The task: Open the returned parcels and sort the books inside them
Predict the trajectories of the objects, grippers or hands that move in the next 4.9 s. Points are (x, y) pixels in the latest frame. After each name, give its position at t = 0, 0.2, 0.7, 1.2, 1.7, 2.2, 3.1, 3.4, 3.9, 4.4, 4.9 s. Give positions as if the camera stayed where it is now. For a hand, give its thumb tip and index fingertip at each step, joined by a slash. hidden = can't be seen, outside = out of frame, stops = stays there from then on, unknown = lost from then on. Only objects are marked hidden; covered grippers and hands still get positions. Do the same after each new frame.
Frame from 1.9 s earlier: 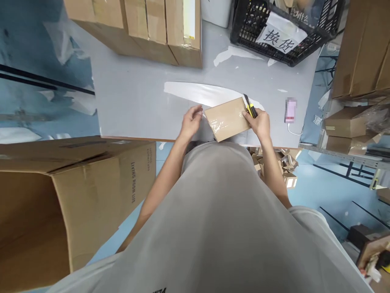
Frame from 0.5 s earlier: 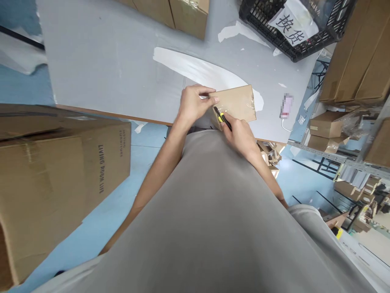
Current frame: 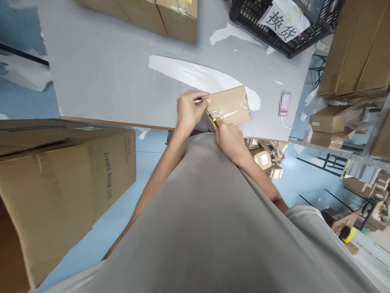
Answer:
black and yellow utility knife: (213, 122) (216, 126) (209, 130) (259, 115) (250, 117) (248, 117) (249, 119) (252, 120) (255, 117) (260, 120) (260, 120)
left hand: (215, 100)/(211, 97) (214, 101)/(211, 99) (212, 100)/(209, 97) (247, 120)/(249, 101) (243, 125)/(245, 110) (242, 125)/(242, 111) (242, 126)/(241, 112) (242, 128)/(241, 111) (214, 126)/(202, 95) (232, 122)/(234, 103) (232, 121)/(234, 103)
right hand: (220, 131)/(217, 125) (220, 131)/(218, 127) (213, 138)/(210, 135) (256, 116)/(253, 114) (249, 120)/(246, 114) (247, 121)/(246, 113) (251, 127)/(248, 124) (253, 126)/(253, 122) (254, 123)/(257, 119) (244, 113)/(243, 108) (249, 111)/(246, 106)

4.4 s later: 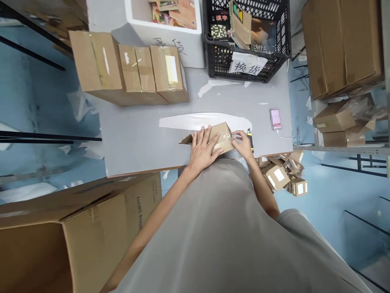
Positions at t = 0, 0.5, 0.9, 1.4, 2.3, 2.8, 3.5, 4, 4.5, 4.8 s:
small taped cardboard box: (213, 140) (215, 139) (211, 144) (206, 140) (196, 140) (196, 139) (196, 144) (200, 144) stops
left hand: (222, 149)/(221, 134) (222, 149)/(221, 133) (186, 150)/(177, 136) (182, 132)/(183, 133) (191, 146)/(194, 145) (198, 156)/(200, 149) (177, 161)/(173, 153) (199, 145)/(189, 139) (196, 139)/(193, 136) (192, 142)/(194, 140)
right hand: (233, 138)/(231, 134) (236, 136)/(234, 132) (229, 135)/(232, 127) (230, 131)/(229, 129) (216, 132)/(215, 123) (207, 139)/(200, 128) (223, 140)/(223, 129) (220, 145)/(221, 133) stops

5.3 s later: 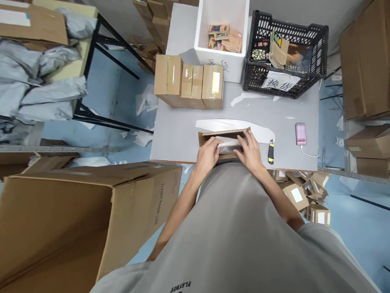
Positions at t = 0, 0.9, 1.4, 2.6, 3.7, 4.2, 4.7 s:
small taped cardboard box: (225, 143) (220, 151) stops
turquoise children's book: (228, 146) (231, 134) (219, 136) (230, 141) (189, 140) (198, 134) (208, 139)
translucent white foam wrap: (228, 144) (233, 130) (235, 126) hidden (230, 147) hidden hidden
left hand: (218, 148)/(224, 145) (220, 142)/(218, 138) (238, 147)/(243, 138) (220, 140)/(227, 139) (181, 141)/(191, 137) (196, 137)/(198, 136) (207, 141)/(214, 135)
right hand: (237, 149)/(236, 136) (238, 135)/(239, 137) (238, 133)/(232, 137) unknown

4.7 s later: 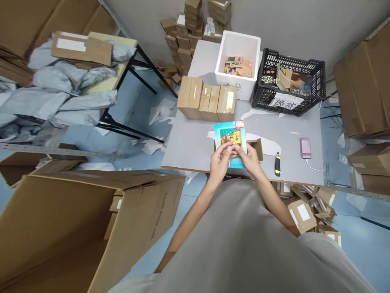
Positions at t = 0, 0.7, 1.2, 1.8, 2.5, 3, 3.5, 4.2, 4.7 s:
turquoise children's book: (230, 144) (231, 133) (242, 129) (244, 135) (226, 145) (211, 155) (210, 153) (204, 146) (208, 141)
left hand: (229, 146)/(232, 143) (224, 143)/(222, 140) (241, 146)/(240, 141) (234, 140)/(230, 140) (217, 151)/(216, 151) (205, 161)/(206, 160) (196, 168)/(210, 163) (189, 154)/(197, 152) (203, 159)/(206, 151)
right hand: (235, 146)/(233, 144) (247, 138)/(248, 131) (248, 136)/(242, 135) (251, 138)/(248, 137) (240, 145)/(241, 140) (212, 168)/(217, 151) (203, 168)/(208, 156) (219, 148)/(223, 144) (207, 151)/(210, 151)

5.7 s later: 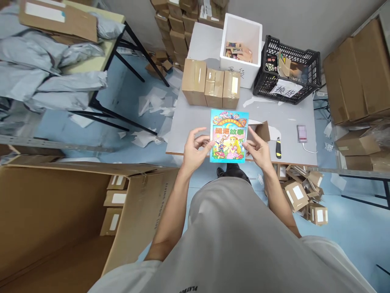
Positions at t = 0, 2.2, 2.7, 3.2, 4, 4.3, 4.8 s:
turquoise children's book: (229, 136) (212, 143) (230, 138) (235, 148) (247, 138) (269, 80) (286, 66)
right hand: (241, 143)/(242, 130) (212, 166)/(206, 165) (243, 141)/(241, 143) (247, 150)/(246, 147) (275, 144)/(272, 134) (307, 95)/(302, 89) (296, 137)/(295, 133)

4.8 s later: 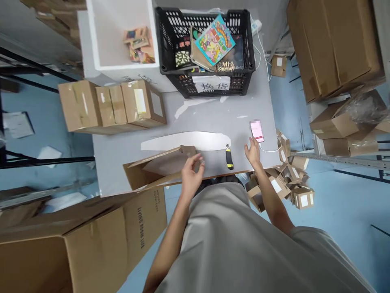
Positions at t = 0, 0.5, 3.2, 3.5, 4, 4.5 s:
small taped cardboard box: (161, 167) (161, 167) (312, 223) hidden hidden hidden
left hand: (204, 161)/(201, 155) (215, 164)/(213, 160) (253, 198)/(248, 197) (222, 197)/(220, 193) (134, 194)/(143, 188) (104, 170)/(119, 166)
right hand: (246, 144)/(248, 136) (249, 135)/(253, 127) (297, 207)/(286, 196) (250, 194)/(244, 183) (154, 186)/(165, 174) (126, 163)/(140, 157)

